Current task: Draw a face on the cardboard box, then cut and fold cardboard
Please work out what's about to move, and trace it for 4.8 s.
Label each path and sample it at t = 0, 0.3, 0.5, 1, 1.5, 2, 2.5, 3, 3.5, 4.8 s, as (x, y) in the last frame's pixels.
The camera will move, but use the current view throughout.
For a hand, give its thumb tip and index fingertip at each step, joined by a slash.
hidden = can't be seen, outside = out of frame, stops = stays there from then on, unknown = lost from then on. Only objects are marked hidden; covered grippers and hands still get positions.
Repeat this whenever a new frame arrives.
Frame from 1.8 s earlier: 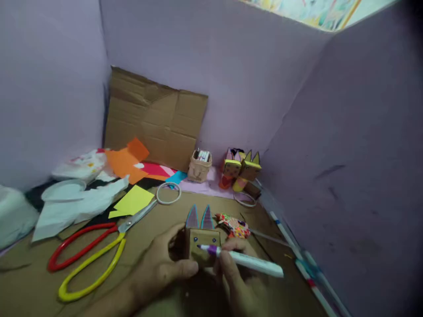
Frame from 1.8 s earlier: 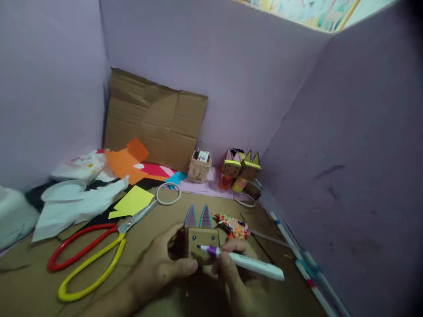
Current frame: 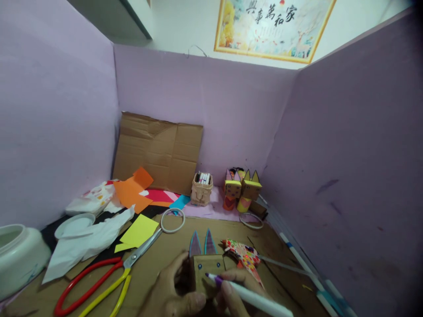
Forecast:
white marker with purple tip: hidden (250, 295) (253, 297) (253, 302) (254, 305) (269, 306) (260, 304) (257, 305) (256, 304) (260, 304)
left hand: (203, 297)/(204, 255) (207, 300)/(207, 258) (209, 298)/(205, 260) (209, 301)/(204, 261) (210, 303)/(205, 261) (206, 297)/(200, 259) stops

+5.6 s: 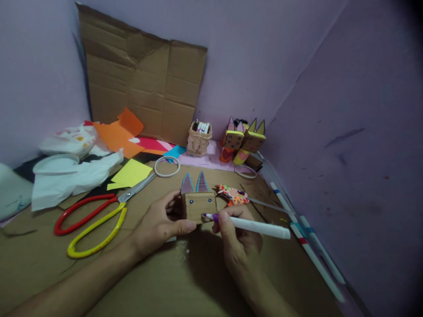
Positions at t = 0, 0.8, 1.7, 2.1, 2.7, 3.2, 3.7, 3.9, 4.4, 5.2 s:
white marker with purple tip: (248, 225) (249, 227) (247, 234) (249, 234) (252, 229) (247, 230) (247, 230) (247, 230) (250, 232) (246, 231)

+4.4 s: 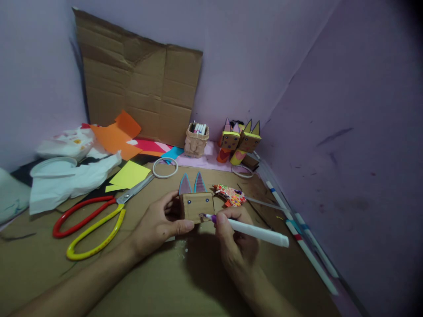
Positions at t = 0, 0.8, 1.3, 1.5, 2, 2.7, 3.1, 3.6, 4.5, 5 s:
white marker with purple tip: (246, 229) (242, 228) (254, 219) (251, 221) (246, 225) (248, 223) stops
right hand: (218, 215)/(217, 222) (215, 216)/(214, 223) (230, 206)/(227, 217) (228, 209)/(225, 219) (220, 214)/(219, 221) (223, 210)/(221, 217) (223, 210)/(220, 218) (222, 210)/(220, 216) (221, 211)/(219, 220) (223, 209)/(221, 217)

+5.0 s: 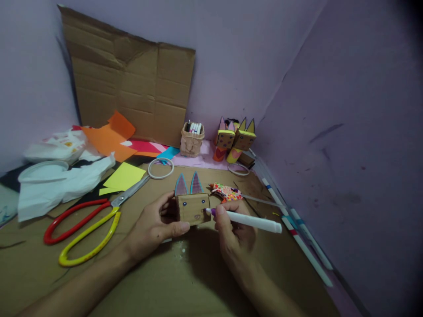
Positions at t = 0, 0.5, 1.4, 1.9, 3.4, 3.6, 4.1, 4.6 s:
white marker with purple tip: (243, 219) (246, 221) (242, 219) (242, 220) (242, 221) (243, 220) (243, 222) (236, 227)
right hand: (218, 208)/(217, 216) (221, 208)/(218, 216) (218, 208)/(216, 215) (218, 208)/(216, 215) (217, 208)/(215, 215) (217, 209)/(216, 215) (217, 210)/(216, 218) (208, 216)/(206, 221)

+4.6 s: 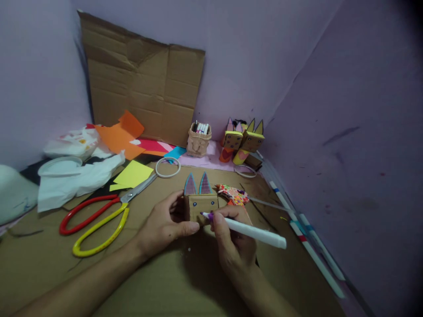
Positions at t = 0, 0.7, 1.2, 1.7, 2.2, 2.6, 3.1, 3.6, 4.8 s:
white marker with purple tip: (244, 229) (239, 227) (239, 228) (239, 227) (240, 225) (256, 229) (258, 227) (240, 228) (239, 226)
right hand: (215, 216)/(212, 221) (213, 215)/(210, 220) (213, 215)/(210, 219) (212, 215)/(210, 222) (213, 214)/(211, 219) (225, 211)/(222, 219) (227, 211)/(224, 217) (214, 215)/(210, 218) (212, 214)/(210, 218)

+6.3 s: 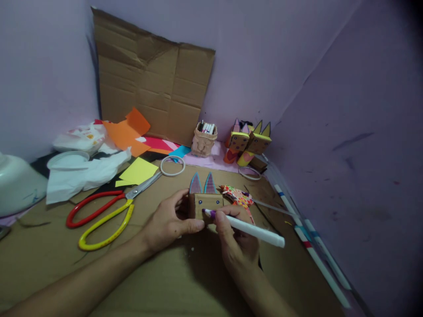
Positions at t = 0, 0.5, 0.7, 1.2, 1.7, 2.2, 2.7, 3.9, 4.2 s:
small cardboard box with pointed ears: (206, 205) (207, 205) (207, 205) (207, 205) (207, 205) (206, 205) (206, 205) (200, 200) (200, 199)
white marker with purple tip: (245, 227) (244, 227) (245, 227) (247, 226) (247, 226) (247, 230) (246, 228) (273, 213) (272, 212)
left hand: (207, 223)/(202, 195) (206, 225)/(201, 196) (206, 223)/(201, 195) (206, 223)/(201, 194) (206, 223)/(201, 196) (206, 223)/(201, 195) (206, 224)/(202, 195) (199, 219)/(194, 187) (198, 219)/(194, 187)
right hand: (219, 213)/(214, 218) (217, 215)/(214, 218) (218, 215)/(214, 220) (218, 214)/(216, 220) (219, 213)/(217, 218) (218, 215)/(215, 219) (219, 215)/(215, 219) (256, 197)/(247, 204) (254, 197)/(248, 203)

